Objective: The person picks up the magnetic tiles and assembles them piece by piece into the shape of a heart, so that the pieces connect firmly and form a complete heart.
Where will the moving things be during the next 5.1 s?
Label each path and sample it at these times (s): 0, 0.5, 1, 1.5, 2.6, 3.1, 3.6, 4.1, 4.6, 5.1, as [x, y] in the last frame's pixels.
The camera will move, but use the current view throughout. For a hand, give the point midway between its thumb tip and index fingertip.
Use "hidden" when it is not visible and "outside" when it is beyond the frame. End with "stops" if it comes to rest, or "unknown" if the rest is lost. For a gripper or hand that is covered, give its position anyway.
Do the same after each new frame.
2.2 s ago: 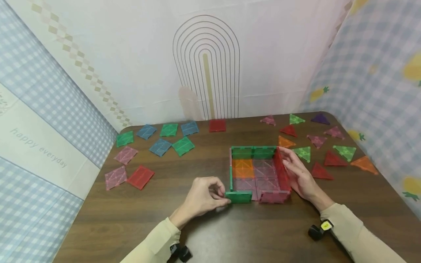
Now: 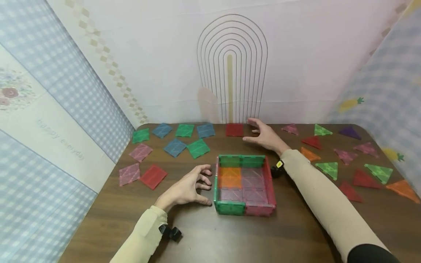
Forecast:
red square tile: [235, 130] [235, 130] [252, 132] [257, 159] [255, 166] stops
green square tile: [198, 148] [198, 148] [198, 148] [198, 148] [198, 148] [199, 150] [224, 154] [230, 165] stops
left hand: [212, 183] [212, 182] [212, 183] [214, 184] [196, 152] [197, 151] [216, 154] [225, 166] [209, 136] [204, 131]
right hand: [247, 128] [241, 127] [259, 131] [265, 157] [279, 168] [279, 165] stops

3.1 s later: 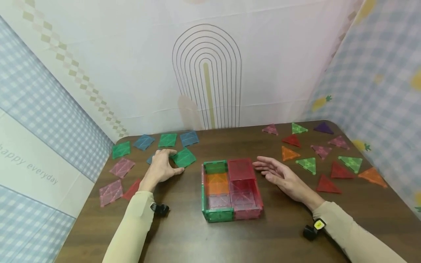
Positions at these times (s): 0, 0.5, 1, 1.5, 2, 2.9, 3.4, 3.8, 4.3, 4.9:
green square tile: [184, 158] [209, 160] [216, 171] stops
blue square tile: [189, 138] [189, 138] [189, 138] [189, 138] [189, 138] [195, 153] [231, 192] [247, 192] stops
left hand: [182, 159] [201, 161] [211, 172] [193, 143] [187, 138] [192, 154] [228, 193] [245, 192] [232, 177] [154, 157]

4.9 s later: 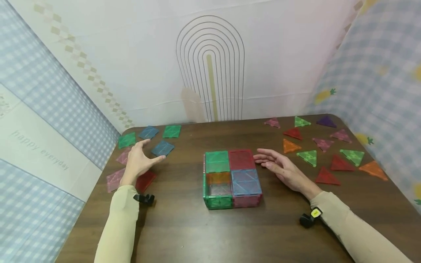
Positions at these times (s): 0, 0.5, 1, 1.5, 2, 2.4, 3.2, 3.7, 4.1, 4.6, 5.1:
magnetic tile box: [232, 180] [232, 180] [232, 180] [232, 180] [232, 180] [231, 178] [197, 164] stops
green square tile: [218, 203] [218, 203] [218, 203] [218, 203] [218, 203] [218, 202] [186, 184] stops
red square tile: [241, 160] [241, 160] [241, 160] [241, 160] [241, 160] [241, 159] [208, 145] stops
green square tile: [217, 161] [217, 161] [217, 161] [217, 161] [217, 161] [217, 160] [186, 148] stops
blue square tile: [246, 182] [246, 182] [246, 182] [246, 182] [246, 182] [245, 181] [208, 164] stops
blue square tile: [163, 148] [168, 151] [215, 177] [219, 182] [220, 183] [218, 182] [185, 167] stops
orange triangle tile: [290, 146] [290, 146] [290, 146] [290, 146] [290, 146] [290, 146] [290, 146] [290, 146] [289, 146] [277, 154] [270, 172]
left hand: [159, 148] [167, 152] [208, 176] [213, 184] [213, 181] [206, 178] [178, 165] [235, 160] [266, 173] [260, 168] [265, 174]
right hand: [264, 156] [264, 156] [261, 161] [256, 175] [256, 175] [255, 175] [220, 161] [281, 141] [286, 145] [280, 154] [274, 173]

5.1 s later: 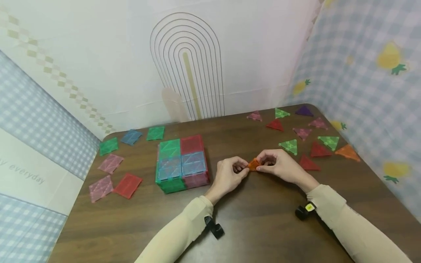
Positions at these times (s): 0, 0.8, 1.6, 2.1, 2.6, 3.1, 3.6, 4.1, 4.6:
orange triangle tile: [253, 165] [246, 167] [244, 166] [244, 166] [245, 166] [245, 166] [245, 166] [243, 147] [218, 137]
light green triangle tile: [290, 145] [289, 146] [257, 162] [257, 163] [257, 162] [257, 162] [256, 163] [250, 149] [221, 139]
red triangle tile: [308, 164] [308, 164] [308, 164] [308, 164] [306, 163] [301, 161] [269, 163] [259, 156] [224, 149]
left hand: [250, 168] [241, 168] [241, 167] [241, 168] [241, 168] [241, 168] [240, 167] [240, 173] [232, 189]
right hand: [258, 165] [291, 145] [257, 161] [295, 145] [303, 160] [294, 162] [261, 165] [256, 156] [224, 150]

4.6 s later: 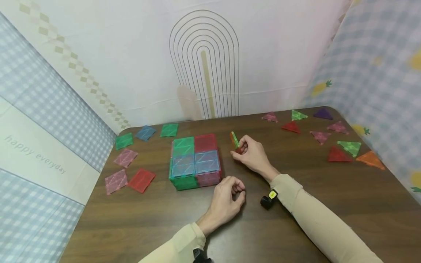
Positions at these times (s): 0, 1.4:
right hand: [237, 151] [276, 119]

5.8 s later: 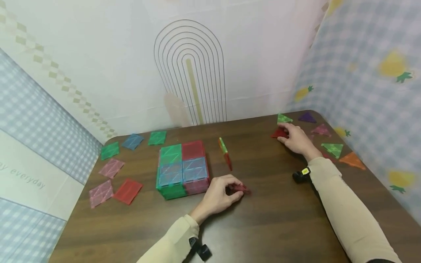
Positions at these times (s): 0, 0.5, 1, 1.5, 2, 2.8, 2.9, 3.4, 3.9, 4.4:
pink triangle tile: [240, 188] [240, 188] [241, 182] [242, 181] [242, 181] [242, 181] [242, 181] [241, 181] [240, 181] [257, 174]
red triangle tile: [280, 134] [281, 139] [265, 172] [256, 179] [255, 179] [255, 179] [255, 179] [255, 178] [255, 179] [269, 170]
red triangle tile: hidden hidden [321, 159] [321, 159] [321, 159] [317, 160] [317, 162] [305, 166] [268, 181] [283, 171]
left hand: [244, 190] [245, 190] [246, 183] stops
right hand: [278, 131] [280, 139] [267, 170] [259, 178] [315, 146] [315, 156] [314, 158] [304, 166] [267, 183] [279, 172]

